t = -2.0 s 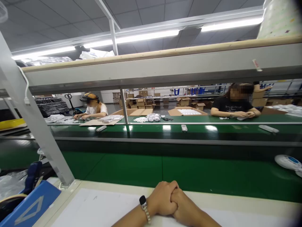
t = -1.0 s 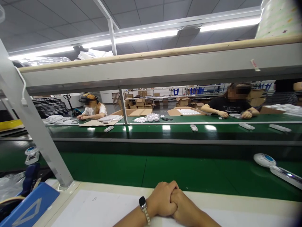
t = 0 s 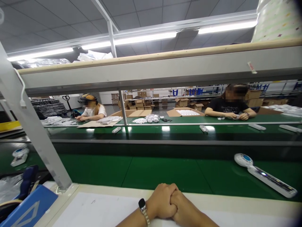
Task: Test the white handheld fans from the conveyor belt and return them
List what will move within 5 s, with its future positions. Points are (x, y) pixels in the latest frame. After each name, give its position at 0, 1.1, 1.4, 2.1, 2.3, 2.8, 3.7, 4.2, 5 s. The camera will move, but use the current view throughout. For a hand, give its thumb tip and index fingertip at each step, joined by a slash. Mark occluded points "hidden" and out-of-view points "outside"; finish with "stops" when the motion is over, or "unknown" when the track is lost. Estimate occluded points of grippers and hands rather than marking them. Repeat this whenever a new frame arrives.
white handheld fan: (260, 174) (260, 174) (260, 174) (260, 174) (260, 174) (260, 174) (181, 169) (163, 179) (167, 187)
left hand: (174, 208)/(178, 198) (173, 207)/(178, 197) (173, 207)/(178, 197) (173, 207)/(178, 198) (173, 207)/(178, 198) (173, 207)/(178, 197) (167, 186)/(168, 170) (157, 172)/(160, 159) (159, 177)/(164, 162)
right hand: (172, 210)/(165, 212) (173, 210)/(164, 211) (172, 210)/(163, 212) (174, 211)/(166, 213) (173, 210)/(166, 213) (173, 210)/(165, 212) (183, 176)/(190, 166) (164, 195)/(167, 179) (168, 184)/(164, 185)

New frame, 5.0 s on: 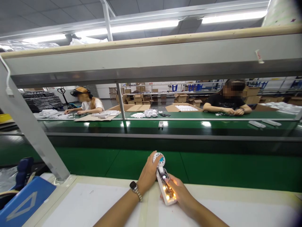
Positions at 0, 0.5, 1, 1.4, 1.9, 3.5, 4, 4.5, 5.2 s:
white handheld fan: (164, 179) (164, 180) (164, 180) (164, 179) (165, 180) (113, 140) stops
left hand: (157, 169)/(161, 156) (161, 171)/(162, 155) (159, 172)/(162, 156) (159, 173)/(162, 156) (160, 173)/(162, 156) (176, 197)/(182, 185) unknown
right hand: (164, 176)/(161, 177) (164, 177)/(160, 173) (164, 178)/(160, 176) (164, 179)/(161, 177) (163, 178)/(160, 176) (159, 195)/(157, 189) unknown

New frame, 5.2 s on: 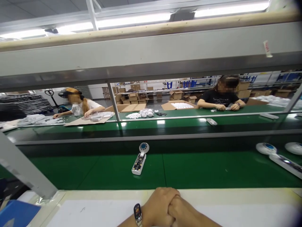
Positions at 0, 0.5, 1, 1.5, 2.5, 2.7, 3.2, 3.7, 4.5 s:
right hand: (172, 217)/(166, 222) (175, 218)/(165, 218) (174, 219)/(165, 219) (174, 219)/(165, 219) (175, 219)/(163, 219) (174, 219)/(164, 218) stops

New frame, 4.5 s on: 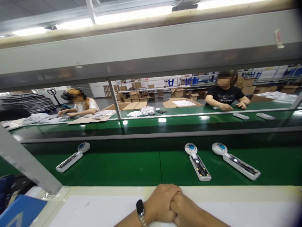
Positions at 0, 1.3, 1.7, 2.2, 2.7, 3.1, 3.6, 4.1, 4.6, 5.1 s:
white handheld fan: (197, 162) (169, 160) (162, 180) (162, 180) (162, 181) (161, 182) (162, 184) (163, 184) (163, 181) (175, 157)
white handheld fan: (235, 161) (235, 161) (235, 161) (235, 161) (235, 161) (235, 161) (235, 161) (235, 161) (235, 161) (143, 162)
left hand: (174, 214)/(184, 198) (158, 169)/(155, 153) (153, 169)/(158, 156) (154, 169)/(158, 156) (154, 169)/(158, 157) (153, 169)/(158, 156) (155, 170)/(158, 157) (155, 169)/(158, 157) (154, 169)/(153, 153) (148, 167)/(143, 154)
right hand: (177, 214)/(165, 212) (170, 172)/(171, 160) (164, 178)/(161, 173) (163, 178)/(158, 172) (163, 179)/(158, 170) (163, 180)/(158, 171) (164, 187)/(158, 171) (163, 186)/(157, 171) (163, 183)/(158, 169) (174, 165)/(181, 154)

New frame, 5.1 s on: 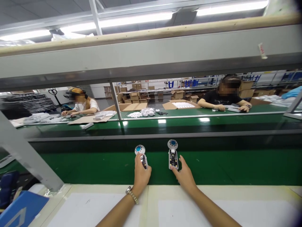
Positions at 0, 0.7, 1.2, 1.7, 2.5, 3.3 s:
white handheld fan: (173, 156) (157, 148) stops
white handheld fan: (143, 158) (166, 170) (162, 177) stops
left hand: (147, 166)/(143, 154) (159, 172)/(158, 158) (153, 169)/(158, 156) (153, 169)/(158, 155) stops
right hand: (173, 165)/(180, 154) (166, 170)/(164, 164) (162, 177)/(159, 174) (162, 178)/(159, 174) (161, 182)/(158, 172) (161, 182)/(157, 172)

